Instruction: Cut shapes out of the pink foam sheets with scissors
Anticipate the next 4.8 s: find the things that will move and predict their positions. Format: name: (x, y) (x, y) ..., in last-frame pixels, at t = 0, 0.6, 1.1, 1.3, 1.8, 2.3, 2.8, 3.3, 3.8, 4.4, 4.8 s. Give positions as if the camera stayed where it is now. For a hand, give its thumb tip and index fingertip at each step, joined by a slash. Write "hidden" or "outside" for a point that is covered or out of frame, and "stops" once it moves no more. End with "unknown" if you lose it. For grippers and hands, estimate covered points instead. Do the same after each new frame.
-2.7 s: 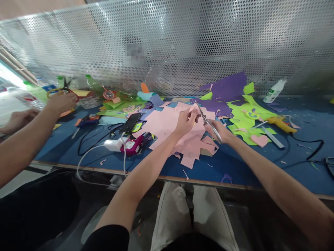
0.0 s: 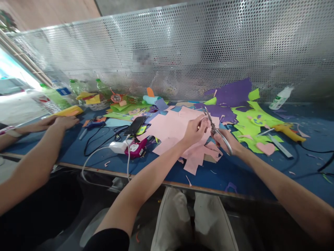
silver metal scissors: (215, 130) (217, 129) (232, 117) (231, 118) (228, 119) (216, 129) stops
small pink foam piece: (207, 121) (208, 121) (206, 122) (213, 126) (213, 123) (205, 118) stops
left hand: (208, 118)/(207, 127) (209, 119)/(207, 128) (210, 121)/(203, 128) (210, 126)/(207, 133) (212, 122)/(211, 129) (208, 117)/(208, 123) (210, 118)/(208, 124) (210, 117)/(208, 125) (208, 116)/(208, 123) (209, 117)/(209, 123) (209, 119)/(209, 124)
right hand: (214, 134)/(216, 141) (214, 133)/(221, 140) (220, 121)/(221, 124) (217, 124)/(218, 124) (216, 125)/(218, 127) (211, 135)/(214, 136) (214, 133)/(215, 138) stops

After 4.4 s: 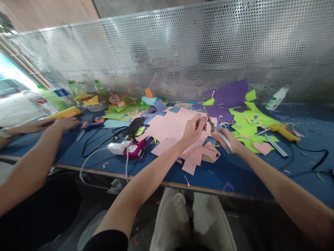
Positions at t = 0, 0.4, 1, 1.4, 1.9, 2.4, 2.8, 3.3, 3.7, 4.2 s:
silver metal scissors: (214, 129) (214, 129) (215, 129) (216, 126) (229, 116) (218, 123) (214, 128) stops
small pink foam piece: (204, 118) (204, 119) (207, 121) (206, 120) (210, 124) (202, 119) (202, 118) (202, 117) (203, 118) (204, 120)
left hand: (207, 117)/(206, 124) (207, 119)/(207, 125) (209, 121)/(208, 127) (208, 119)/(207, 123) (213, 126)/(203, 129) (205, 117)/(204, 123) (205, 116)/(204, 123) (205, 116)/(203, 123) (206, 118)/(205, 124) (207, 121)/(206, 127)
right hand: (210, 134)/(216, 139) (211, 134)/(214, 138) (212, 133)/(214, 138) (211, 130)/(218, 137) (215, 125)/(217, 123) (213, 129)/(213, 132) (209, 135)/(212, 138) (212, 134)/(216, 140) stops

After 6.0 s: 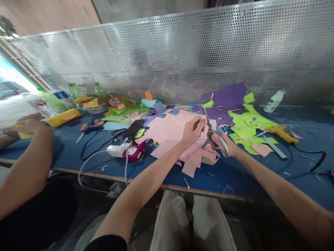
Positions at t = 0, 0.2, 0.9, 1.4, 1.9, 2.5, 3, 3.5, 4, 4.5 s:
silver metal scissors: (211, 131) (212, 131) (212, 131) (214, 132) (214, 132) (217, 132) (226, 118) (223, 120) (230, 118) (221, 122)
small pink foam piece: (203, 120) (203, 120) (203, 120) (203, 121) (204, 121) (204, 123) (207, 126) (210, 126) (211, 125) (201, 118)
left hand: (205, 119)/(204, 128) (206, 119)/(203, 128) (205, 118)/(203, 128) (206, 119)/(202, 129) (206, 120)/(203, 129) (209, 124)/(203, 132) (210, 128)/(200, 131) (212, 127)/(209, 131) (211, 126)/(210, 132) (203, 118)/(202, 128)
right hand: (212, 136)/(210, 142) (211, 137)/(210, 142) (213, 137)/(212, 142) (215, 137)/(214, 142) (215, 137)/(218, 141) (214, 138)/(220, 140) (216, 126)/(218, 127) (213, 126)/(219, 127) (216, 125)/(222, 126) (216, 127)/(216, 132)

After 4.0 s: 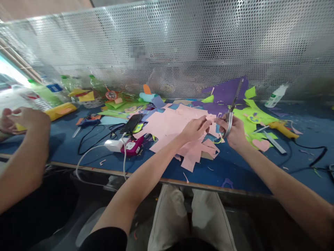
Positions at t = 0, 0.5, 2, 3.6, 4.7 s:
silver metal scissors: (231, 112) (222, 117) (211, 125) (217, 123) (213, 126)
small pink foam piece: (211, 119) (201, 112) (201, 114) (199, 113) (202, 116)
left hand: (211, 120)/(209, 127) (203, 112)/(202, 122) (205, 113)/(203, 122) (200, 112)/(201, 122) (203, 117)/(203, 125)
right hand: (216, 120)/(222, 120) (216, 121)/(215, 127) (211, 132)/(209, 136) (213, 129)/(215, 131) (211, 132)/(214, 136)

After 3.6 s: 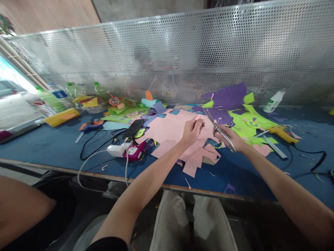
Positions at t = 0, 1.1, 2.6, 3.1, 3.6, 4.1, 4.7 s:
silver metal scissors: (218, 128) (214, 131) (215, 131) (218, 131) (220, 123) (222, 121) (218, 129)
small pink foam piece: (200, 119) (203, 122) (204, 124) (204, 125) (209, 131) (206, 120) (206, 121)
left hand: (202, 118)/(202, 128) (204, 122)/(204, 131) (205, 126)/(202, 134) (206, 125)/(201, 134) (210, 133)/(205, 140) (209, 121)/(211, 124) (209, 120)/(208, 129)
right hand: (214, 134)/(216, 136) (212, 137)/(216, 141) (213, 138)/(216, 141) (209, 134)/(223, 139) (211, 132)/(216, 130) (217, 128)/(220, 130) (219, 136)/(220, 139)

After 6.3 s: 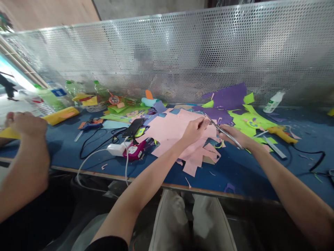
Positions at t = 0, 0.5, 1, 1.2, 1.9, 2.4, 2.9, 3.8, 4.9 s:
silver metal scissors: (220, 129) (219, 129) (219, 129) (218, 130) (218, 131) (217, 131) (217, 132) hidden (227, 120)
left hand: (210, 120)/(210, 126) (210, 121)/(209, 128) (210, 122)/(210, 128) (209, 122)/(210, 129) (210, 123)/(209, 130) (207, 122)/(208, 130) (209, 123)/(208, 130) (209, 121)/(208, 129) (212, 127)/(209, 133)

